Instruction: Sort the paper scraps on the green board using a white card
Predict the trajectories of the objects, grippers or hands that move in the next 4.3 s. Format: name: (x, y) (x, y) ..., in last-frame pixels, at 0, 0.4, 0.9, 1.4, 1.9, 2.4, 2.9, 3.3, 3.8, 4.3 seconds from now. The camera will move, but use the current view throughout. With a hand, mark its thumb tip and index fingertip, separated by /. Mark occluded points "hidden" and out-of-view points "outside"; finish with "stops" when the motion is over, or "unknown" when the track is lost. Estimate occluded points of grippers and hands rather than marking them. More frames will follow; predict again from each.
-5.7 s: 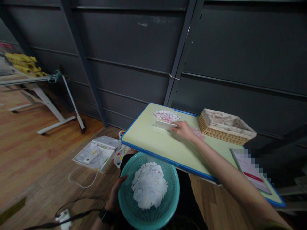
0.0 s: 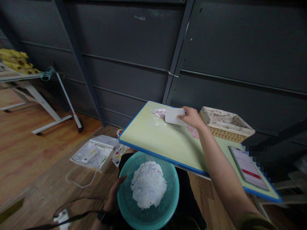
white card: (174, 116) (170, 116) (162, 112) (164, 113) (170, 116) (172, 118) (168, 116) (167, 117) (177, 117) (176, 120)
right hand: (180, 116)/(179, 114) (175, 116)/(176, 115) (167, 113)/(166, 110) (169, 113)/(169, 110) (175, 117)/(174, 113) (177, 119)/(176, 116) (173, 117)/(172, 113) (172, 118)/(172, 114) (182, 118)/(184, 117) (180, 121)/(182, 121)

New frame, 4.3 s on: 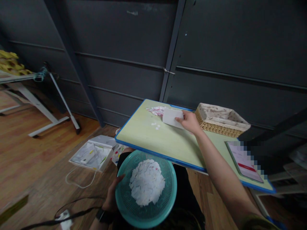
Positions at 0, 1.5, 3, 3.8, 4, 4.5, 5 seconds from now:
white card: (172, 118) (162, 121) (162, 115) (168, 122) (146, 133) (173, 128) (189, 122)
teal plastic colander of white paper scraps: (146, 188) (145, 185) (146, 189) (145, 188) (145, 186) (154, 190) (159, 188)
left hand: (127, 177)/(127, 178) (126, 176)/(129, 169) (126, 174)/(131, 172) (125, 178)/(127, 177) (127, 177)/(130, 174) (135, 180)/(139, 178) (143, 175)/(146, 174)
right hand: (177, 118)/(178, 119) (167, 123)/(169, 121) (166, 118)/(165, 117) (172, 128)/(168, 126) (157, 141)/(148, 134) (182, 138)/(175, 129) (193, 130)/(192, 127)

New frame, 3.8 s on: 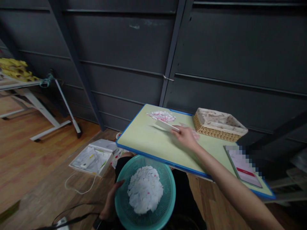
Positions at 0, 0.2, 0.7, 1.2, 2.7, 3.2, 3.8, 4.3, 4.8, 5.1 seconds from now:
white card: (167, 126) (146, 138) (173, 132) (188, 127) (158, 117) stops
teal plastic colander of white paper scraps: (145, 193) (145, 191) (154, 195) (159, 193) hidden (164, 195) (160, 192) stops
left hand: (125, 182)/(127, 181) (127, 181)/(131, 178) (135, 185)/(139, 182) (143, 180)/(147, 179) unknown
right hand: (172, 132)/(168, 131) (157, 145)/(149, 138) (182, 142)/(175, 133) (192, 134)/(192, 131) (164, 120)/(164, 121) stops

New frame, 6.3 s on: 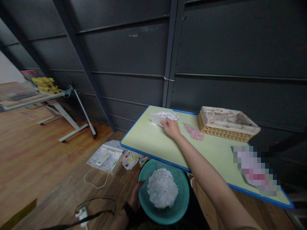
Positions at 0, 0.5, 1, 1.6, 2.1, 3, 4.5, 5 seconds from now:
white card: (158, 120) (154, 121) (160, 119) (158, 123) (154, 124) (149, 145) (180, 112) (183, 110)
teal plastic colander of white paper scraps: (164, 191) (164, 191) (163, 191) (163, 191) (153, 181) (148, 179) (163, 192) (163, 190)
small bunch of white paper scraps: (153, 124) (152, 125) (153, 126) (152, 129) (151, 129) (148, 156) hidden hidden
left hand: (144, 182)/(150, 179) (144, 182)/(151, 178) (145, 182)/(150, 178) (145, 182)/(151, 178) (136, 174)/(139, 172) (127, 168)/(129, 170) (147, 182)/(153, 177) (146, 182)/(151, 178)
right hand: (162, 122)/(163, 124) (159, 124)/(161, 128) (165, 121)/(166, 124) (163, 124)/(167, 128) (158, 127)/(163, 130) (159, 149)/(155, 146) (184, 113)/(184, 112) (186, 110)/(186, 110)

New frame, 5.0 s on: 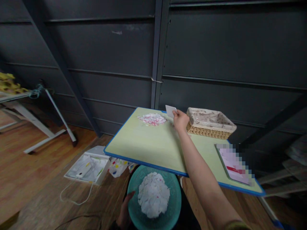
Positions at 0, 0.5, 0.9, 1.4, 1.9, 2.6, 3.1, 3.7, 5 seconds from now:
white card: (171, 112) (166, 111) (173, 116) (173, 120) (172, 124) (174, 125) (163, 137) (163, 155) (175, 117)
teal plastic colander of white paper scraps: (154, 197) (155, 198) (155, 198) (154, 197) (154, 198) (155, 198) (152, 196) (148, 193) (158, 200)
right hand: (174, 112)/(174, 112) (170, 109)/(170, 108) (176, 114)/(176, 115) (177, 119)/(176, 122) (177, 124)/(177, 127) (179, 123)/(180, 124) (170, 135)/(170, 136) (170, 152)/(170, 153) (179, 117)/(179, 118)

